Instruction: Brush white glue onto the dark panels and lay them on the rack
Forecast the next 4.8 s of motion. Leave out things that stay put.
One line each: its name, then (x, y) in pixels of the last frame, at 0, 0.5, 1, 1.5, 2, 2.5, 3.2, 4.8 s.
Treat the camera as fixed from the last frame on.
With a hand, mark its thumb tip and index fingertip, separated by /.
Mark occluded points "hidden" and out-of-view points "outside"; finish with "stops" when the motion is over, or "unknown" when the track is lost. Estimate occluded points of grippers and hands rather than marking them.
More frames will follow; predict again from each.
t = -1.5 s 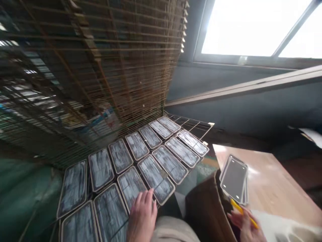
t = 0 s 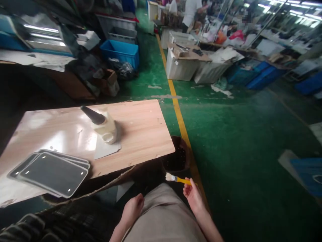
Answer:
yellow-handled glue brush: (179, 179) (203, 180) (212, 154) (194, 157) stops
left hand: (142, 202)/(142, 205) (154, 193)/(156, 193) (180, 172)/(180, 171) (175, 157)/(174, 154) (179, 162)/(179, 161) (174, 153)/(174, 145) (174, 158)/(176, 151) (176, 145)/(175, 142)
right hand: (190, 179)/(187, 179) (214, 184)/(211, 185) (219, 154)/(216, 155) (199, 158)/(197, 159) (197, 157)/(197, 159) (197, 156)/(196, 157) stops

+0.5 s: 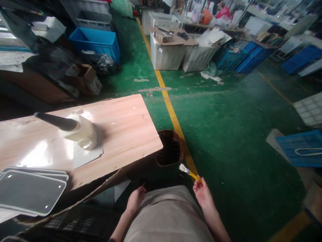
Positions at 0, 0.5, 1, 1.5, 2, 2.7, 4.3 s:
yellow-handled glue brush: (191, 173) (201, 144) (187, 149) stops
left hand: (142, 193)/(145, 192) (170, 167)/(171, 166) (169, 151)/(167, 148) (173, 155)/(173, 154) (167, 147)/(167, 139) (168, 152)/(169, 144) (168, 139)/(168, 136)
right hand: (201, 177)/(199, 177) (208, 144)/(206, 145) (191, 149)/(190, 150) (190, 148)/(189, 150) (190, 147)/(189, 149) stops

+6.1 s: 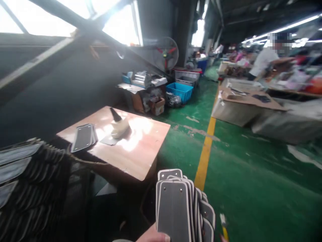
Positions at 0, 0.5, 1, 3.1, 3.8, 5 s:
yellow-handled glue brush: hidden hidden (27, 192) (65, 129) (99, 125) (105, 127)
fanned stack of dark panels: hidden hidden (19, 223) outside outside outside

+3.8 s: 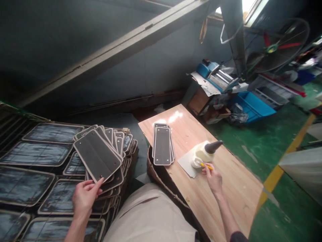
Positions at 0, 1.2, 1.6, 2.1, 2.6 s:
yellow-handled glue brush: (204, 165) (210, 171) (209, 176) (210, 177) (203, 175)
right hand: (206, 166)/(204, 165) (215, 173)/(213, 171) (215, 180)/(214, 181) (216, 179)/(215, 179) (204, 184)/(200, 178)

